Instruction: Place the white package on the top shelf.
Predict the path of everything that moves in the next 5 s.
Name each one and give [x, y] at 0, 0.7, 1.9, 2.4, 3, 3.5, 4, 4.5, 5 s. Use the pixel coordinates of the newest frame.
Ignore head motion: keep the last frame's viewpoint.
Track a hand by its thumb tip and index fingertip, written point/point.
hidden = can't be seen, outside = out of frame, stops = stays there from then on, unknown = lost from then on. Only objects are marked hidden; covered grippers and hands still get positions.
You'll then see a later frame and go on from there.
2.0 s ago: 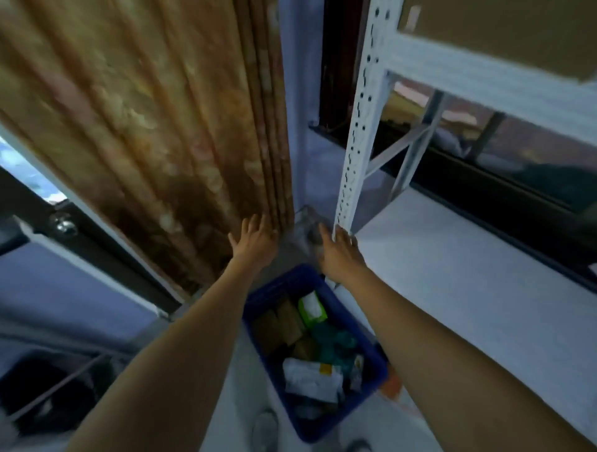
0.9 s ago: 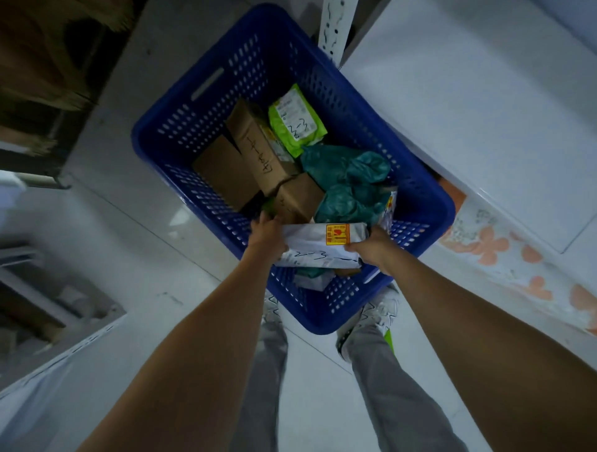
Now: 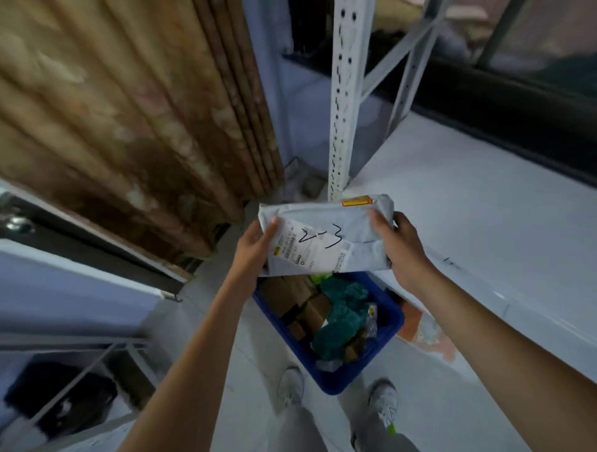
white plastic mailer marked 2-3: [325, 237] [463, 180] hidden hidden hidden hidden hidden hidden hidden
left hand: [278, 218]/[281, 219] [391, 86]/[396, 93] unknown
right hand: [371, 210]/[372, 216] outside unknown

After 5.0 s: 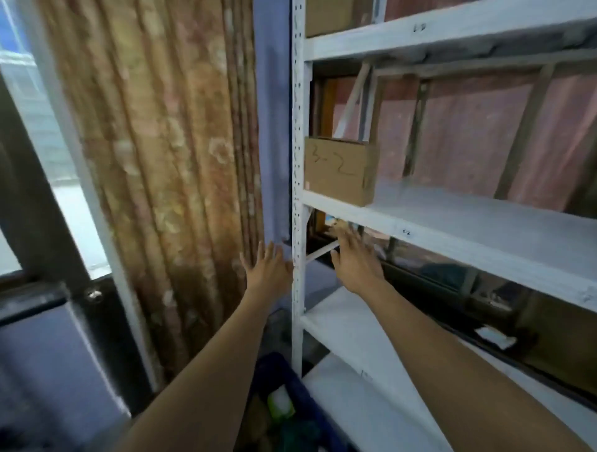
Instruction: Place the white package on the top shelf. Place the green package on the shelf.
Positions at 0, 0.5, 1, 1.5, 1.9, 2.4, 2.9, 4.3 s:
dark green plastic mailer marked 3-2: hidden outside outside outside outside [285, 376] [280, 323] outside
left hand: [290, 257]/[281, 241] [227, 369]/[221, 361] [257, 400]/[252, 394] [289, 444]/[284, 436] outside/[286, 441] [294, 371]/[279, 357] [280, 303]/[266, 293] outside
right hand: [335, 247]/[341, 224] [275, 359]/[282, 340] [296, 394]/[303, 382] [305, 438]/[317, 447] [300, 441]/[296, 450] [289, 362]/[286, 364] [312, 314]/[307, 324] outside

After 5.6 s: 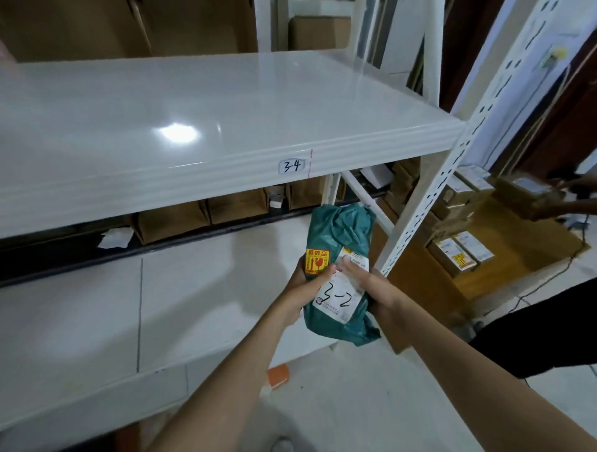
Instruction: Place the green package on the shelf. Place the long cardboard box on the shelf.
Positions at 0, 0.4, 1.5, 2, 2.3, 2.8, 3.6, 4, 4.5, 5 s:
dark green plastic mailer marked 3-2: [340, 275] [298, 286] outside outside hidden hidden hidden hidden hidden hidden
left hand: [337, 267]/[324, 259] [287, 266]/[278, 269] outside unknown
right hand: [341, 260]/[336, 266] [302, 260]/[294, 268] outside unknown

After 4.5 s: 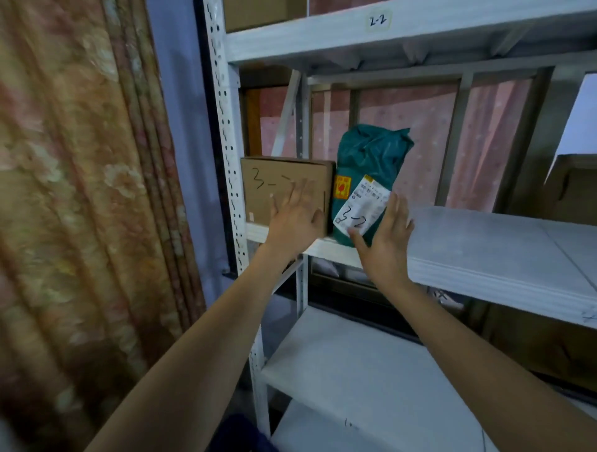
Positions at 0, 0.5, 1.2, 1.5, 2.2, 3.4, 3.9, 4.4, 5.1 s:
long cardboard box marked 3-3: hidden outside outside outside outside [249, 377] [335, 433] outside hidden
left hand: [316, 210]/[310, 180] [246, 369]/[239, 350] outside outside outside [222, 374]/[224, 361] [315, 400]/[318, 373] outside unknown
right hand: [351, 227]/[396, 196] [278, 383]/[292, 345] outside outside outside [234, 385]/[245, 371] [331, 405]/[339, 406] outside unknown

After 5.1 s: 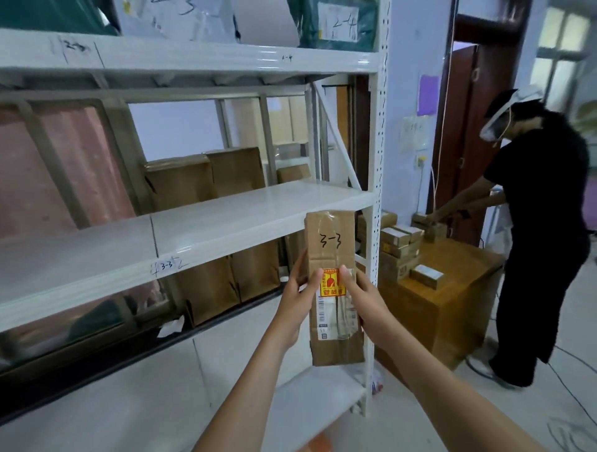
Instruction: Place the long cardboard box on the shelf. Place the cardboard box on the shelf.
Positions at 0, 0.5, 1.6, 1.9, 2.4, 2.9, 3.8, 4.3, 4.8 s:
long cardboard box marked 3-3: [334, 288] [343, 197] [174, 168] [113, 183] [111, 202] [109, 201] [100, 204] stops
left hand: [328, 267]/[312, 249] [337, 187]/[321, 176] [189, 188]/[149, 165] [122, 208]/[86, 185] [128, 259]/[89, 215] [132, 262]/[97, 222] outside outside outside
right hand: [336, 266]/[335, 266] [349, 187]/[343, 193] [182, 157]/[183, 150] [131, 243]/[137, 198] [130, 254]/[135, 218] [130, 255]/[151, 218] outside outside outside

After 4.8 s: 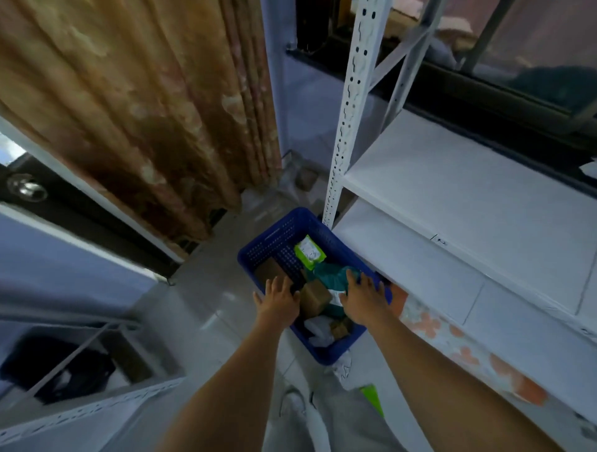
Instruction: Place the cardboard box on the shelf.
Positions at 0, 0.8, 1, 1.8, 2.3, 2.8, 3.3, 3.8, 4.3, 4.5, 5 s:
small cardboard box marked 3-2: [315, 297] [315, 295] [314, 294] [345, 198] [397, 161] [535, 181] outside hidden hidden hidden hidden
left hand: [296, 289]/[284, 274] [307, 287]/[302, 286] [309, 282]/[304, 285] [344, 182]/[333, 178] [390, 138]/[383, 112] [543, 137]/[537, 98] outside unknown

